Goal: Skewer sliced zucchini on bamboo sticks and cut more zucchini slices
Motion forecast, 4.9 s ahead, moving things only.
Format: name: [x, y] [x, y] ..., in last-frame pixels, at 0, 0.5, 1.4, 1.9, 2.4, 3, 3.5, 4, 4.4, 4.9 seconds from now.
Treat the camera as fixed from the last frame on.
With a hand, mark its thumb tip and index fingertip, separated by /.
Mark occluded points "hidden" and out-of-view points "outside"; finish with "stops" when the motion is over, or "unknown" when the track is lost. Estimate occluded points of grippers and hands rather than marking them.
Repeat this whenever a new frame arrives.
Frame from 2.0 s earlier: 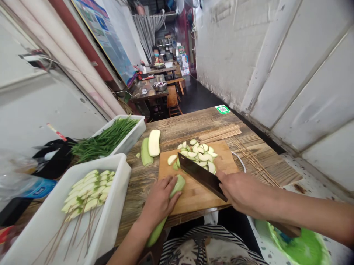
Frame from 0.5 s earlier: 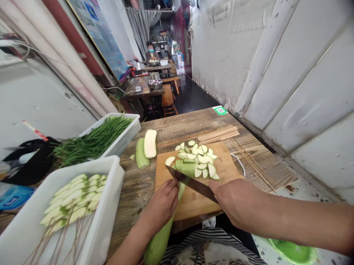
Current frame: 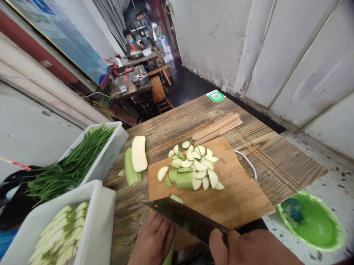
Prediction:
dark metal cleaver: [186, 213] [186, 213] [179, 214] [178, 216] [184, 215] [178, 224] [178, 223] [176, 228] [186, 214] [184, 207]
long green zucchini half: [170, 250] [171, 243] outside outside outside outside outside outside [163, 246] [165, 248]
left hand: [171, 225]/[176, 219] [172, 223]/[177, 214] [172, 224]/[178, 215] [172, 223]/[175, 217] [170, 228]/[176, 220] [169, 232]/[173, 224] [169, 231]/[172, 227] [168, 231]/[171, 230] [171, 245]/[171, 222] [169, 230]/[171, 215]

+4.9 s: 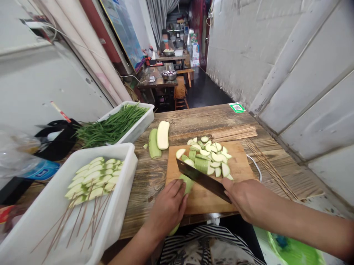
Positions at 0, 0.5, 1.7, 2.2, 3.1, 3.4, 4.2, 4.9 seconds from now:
dark metal cleaver: [203, 180] [201, 182] [197, 185] [196, 185] [194, 188] [195, 189] [195, 191] [191, 194]
long green zucchini half: [180, 206] [179, 211] [178, 213] [178, 215] [178, 215] [179, 214] [178, 213] [177, 216]
left hand: [185, 195]/[189, 185] [185, 192]/[188, 186] [186, 192]/[187, 187] [185, 194]/[187, 192] [184, 197]/[186, 193] [183, 198]/[185, 193] [180, 206]/[184, 198] [178, 207]/[182, 199]
right hand: [237, 196]/[224, 190] [237, 200]/[226, 196] [229, 200]/[219, 196] [240, 205]/[225, 201] [235, 208]/[222, 203] [229, 205]/[221, 202] [226, 207]/[218, 203] [225, 211]/[212, 202]

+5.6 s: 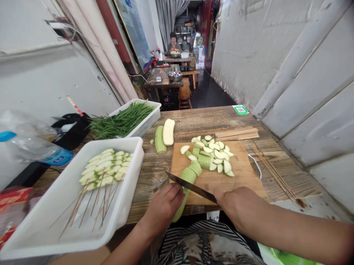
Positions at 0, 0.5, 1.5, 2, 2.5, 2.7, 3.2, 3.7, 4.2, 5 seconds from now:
dark metal cleaver: [193, 188] [194, 181] [205, 158] [200, 173] [199, 173] [198, 172] [200, 175] [198, 175] stops
long green zucchini half: [181, 205] [185, 197] [188, 184] [188, 187] [189, 187] [189, 188] [188, 189] stops
left hand: [181, 198]/[185, 194] [183, 205]/[186, 188] [187, 197]/[190, 181] [188, 201]/[190, 180] [188, 201]/[190, 181] [187, 200]/[190, 181] [181, 202]/[189, 182] [180, 200]/[189, 180] [180, 200]/[188, 181] [179, 200]/[187, 184]
right hand: [229, 209]/[215, 199] [225, 193]/[217, 189] [234, 172]/[235, 173] [230, 184]/[227, 183] [227, 183]/[225, 182] [228, 182]/[224, 181] [224, 182]/[223, 181] [223, 184]/[220, 181] [224, 186]/[222, 183] [227, 186]/[222, 185]

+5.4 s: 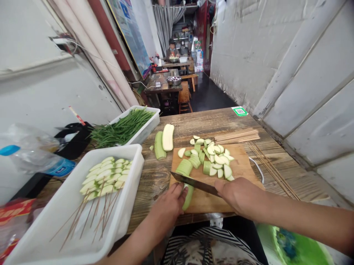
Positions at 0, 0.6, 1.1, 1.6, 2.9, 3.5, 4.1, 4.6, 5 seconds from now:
dark metal cleaver: [196, 184] [194, 185] [194, 186] [198, 188] [193, 192] [192, 192] [192, 196] stops
long green zucchini half: [188, 197] [187, 198] [187, 198] [186, 200] [186, 200] [185, 201] [184, 202] stops
left hand: [179, 208]/[187, 190] [179, 205]/[187, 191] [179, 209]/[185, 192] [177, 205]/[186, 193] [177, 208]/[185, 198] [177, 209]/[184, 201] [176, 211]/[184, 202] stops
right hand: [229, 196]/[222, 194] [224, 196]/[221, 196] [230, 198]/[224, 198] [222, 196]/[222, 197] [226, 203]/[222, 202] [223, 202]/[222, 202] [225, 207]/[216, 204] [225, 212]/[223, 212] [222, 208]/[214, 205]

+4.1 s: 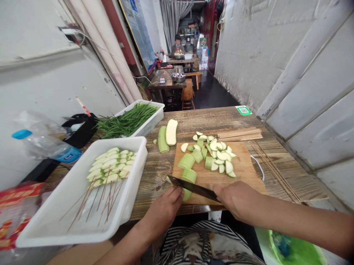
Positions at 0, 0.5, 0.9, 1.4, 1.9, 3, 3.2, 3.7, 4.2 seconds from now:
dark metal cleaver: [194, 188] [193, 191] [193, 190] [192, 187] [191, 188] [194, 180] [197, 154] [216, 160] [217, 172]
long green zucchini half: [186, 194] [186, 196] [186, 196] [187, 193] [187, 193] [185, 185] stops
left hand: [178, 202]/[186, 195] [177, 205]/[185, 197] [178, 203]/[186, 196] [179, 203]/[187, 195] [180, 204]/[186, 195] [180, 197]/[187, 190] [181, 190]/[186, 185] [173, 200]/[177, 193] [196, 176]/[197, 169]
right hand: [226, 200]/[218, 197] [227, 204]/[224, 204] [224, 201]/[215, 197] [222, 196]/[221, 195] [227, 197]/[219, 195] [218, 186]/[219, 186] [225, 168]/[227, 168] [248, 159]/[237, 154] [246, 167]/[236, 164]

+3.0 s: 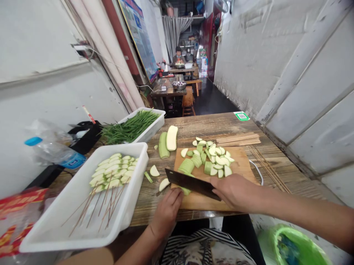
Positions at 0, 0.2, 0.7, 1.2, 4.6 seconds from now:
dark metal cleaver: [192, 184] [196, 160] [214, 166] [215, 177] [204, 133]
left hand: [179, 201]/[186, 194] [181, 194]/[185, 189] [172, 205]/[177, 197] [196, 181]/[196, 174] [193, 203]/[193, 189]
right hand: [216, 191]/[217, 190] [222, 172]/[225, 172] [246, 164]/[234, 158] [243, 172]/[234, 168] [283, 179]/[284, 174]

